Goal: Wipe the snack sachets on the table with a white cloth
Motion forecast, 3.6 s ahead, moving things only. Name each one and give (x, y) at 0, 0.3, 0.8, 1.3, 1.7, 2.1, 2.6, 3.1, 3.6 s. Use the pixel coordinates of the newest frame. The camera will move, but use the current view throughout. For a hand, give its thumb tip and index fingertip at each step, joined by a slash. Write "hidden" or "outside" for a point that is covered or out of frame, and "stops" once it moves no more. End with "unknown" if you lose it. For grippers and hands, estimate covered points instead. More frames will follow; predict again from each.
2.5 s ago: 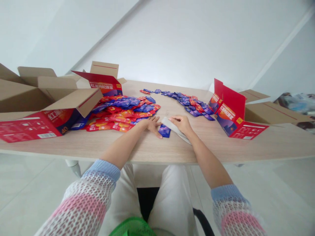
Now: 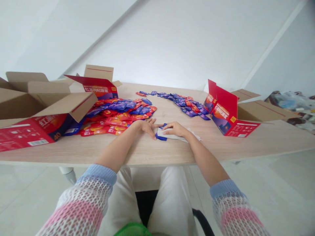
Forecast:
white cloth: (168, 135) (173, 133) (171, 133) (172, 133) (175, 131) (174, 129) (172, 134) (175, 129) (174, 132)
right hand: (164, 133)/(162, 129) (167, 129)/(166, 126) (165, 130)/(163, 126) (164, 128)/(164, 125) (168, 126)/(170, 123) (167, 121)/(166, 119) (164, 130)/(163, 127) (168, 122)/(168, 120) (166, 126)/(167, 124)

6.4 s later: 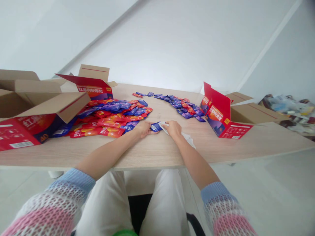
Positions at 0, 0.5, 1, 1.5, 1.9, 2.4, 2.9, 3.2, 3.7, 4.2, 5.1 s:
white cloth: (167, 131) (169, 128) (166, 133) (178, 133) (163, 131) (169, 132) (173, 128) (157, 133) (170, 130) (171, 130) (168, 136)
right hand: (162, 125)/(165, 124) (166, 118)/(170, 118) (160, 126)/(164, 126) (172, 126)/(176, 127) (159, 125)/(161, 124) (165, 125)/(168, 125) (168, 120)/(172, 120) (152, 129)/(154, 127) (165, 125)/(168, 125) (166, 123)/(168, 123) (161, 132)/(161, 130)

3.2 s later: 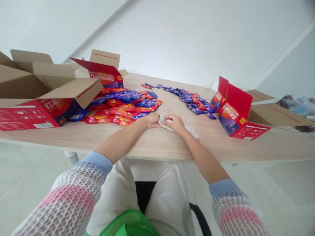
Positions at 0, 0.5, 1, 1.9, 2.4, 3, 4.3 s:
white cloth: (167, 126) (179, 125) (181, 125) (178, 130) (184, 120) (179, 126) (183, 124)
left hand: (165, 121)/(170, 119) (165, 120)/(170, 120) (164, 119)/(169, 119) (165, 121)/(171, 120) (166, 121)/(170, 120) (166, 123)/(170, 121) (147, 106)/(148, 105)
right hand: (164, 121)/(165, 120) (175, 119)/(178, 119) (176, 117)/(178, 117) (172, 125)/(171, 123) (184, 110)/(182, 110) (175, 119)/(178, 120) (181, 119)/(185, 120)

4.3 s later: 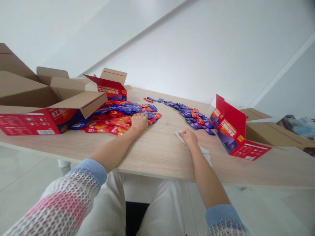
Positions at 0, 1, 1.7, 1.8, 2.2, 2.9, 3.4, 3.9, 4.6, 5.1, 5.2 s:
white cloth: (182, 138) (183, 136) (209, 147) (209, 147) (205, 146) (194, 148) (190, 140) (175, 137) (183, 136) (170, 139) (173, 138)
blue-purple snack sachet: hidden hidden hidden hidden (185, 126) (170, 133) (171, 138) (168, 141) (168, 140) (163, 139) (163, 138)
left hand: (147, 118)/(147, 118) (154, 124)/(155, 123) (157, 132)/(157, 132) (157, 132)/(158, 132) (157, 131)/(158, 131) (161, 129)/(165, 126) (165, 135)/(170, 134) (164, 145)/(170, 134) (163, 144)/(168, 127) (159, 142)/(165, 130) (159, 142)/(166, 130)
right hand: (180, 133)/(183, 134) (184, 130)/(187, 131) (186, 128)/(194, 126) (187, 128)/(193, 127) (178, 134)/(183, 132) (180, 142)/(190, 141) (186, 126)/(192, 128) (174, 135)/(174, 131) (171, 130)/(169, 129) (166, 135)/(164, 132) (163, 138)/(161, 135)

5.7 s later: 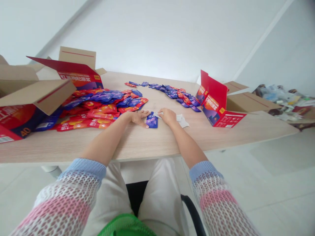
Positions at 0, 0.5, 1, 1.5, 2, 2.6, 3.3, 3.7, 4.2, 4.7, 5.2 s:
white cloth: (179, 119) (164, 115) (167, 119) (166, 117) (160, 128) (169, 116) (162, 128) (169, 117) (160, 128) (165, 128) (159, 117)
right hand: (159, 114)/(159, 113) (160, 111)/(160, 110) (156, 116)/(156, 114) (161, 112)/(161, 110) (156, 127)/(154, 126) (165, 109)/(166, 108) (154, 126)/(152, 125) (165, 112)/(165, 111) (152, 125)/(149, 125) (160, 126)/(156, 127) (158, 113)/(155, 110)

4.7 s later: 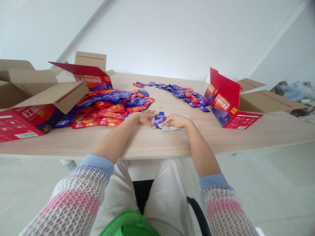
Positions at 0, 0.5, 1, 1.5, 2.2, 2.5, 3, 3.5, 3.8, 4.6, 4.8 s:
white cloth: (172, 128) (166, 117) (189, 122) (165, 118) (189, 124) (173, 116) (163, 124) (194, 125) (171, 118) (171, 118) (164, 123)
right hand: (166, 126)/(162, 126) (164, 113)/(161, 110) (169, 115)/(168, 115) (163, 114)/(160, 112) (168, 115)/(165, 114) (171, 113)/(168, 110) (156, 123)/(154, 121) (175, 112)/(175, 111) (166, 112)/(165, 107) (167, 113)/(165, 113) (160, 122)/(159, 120)

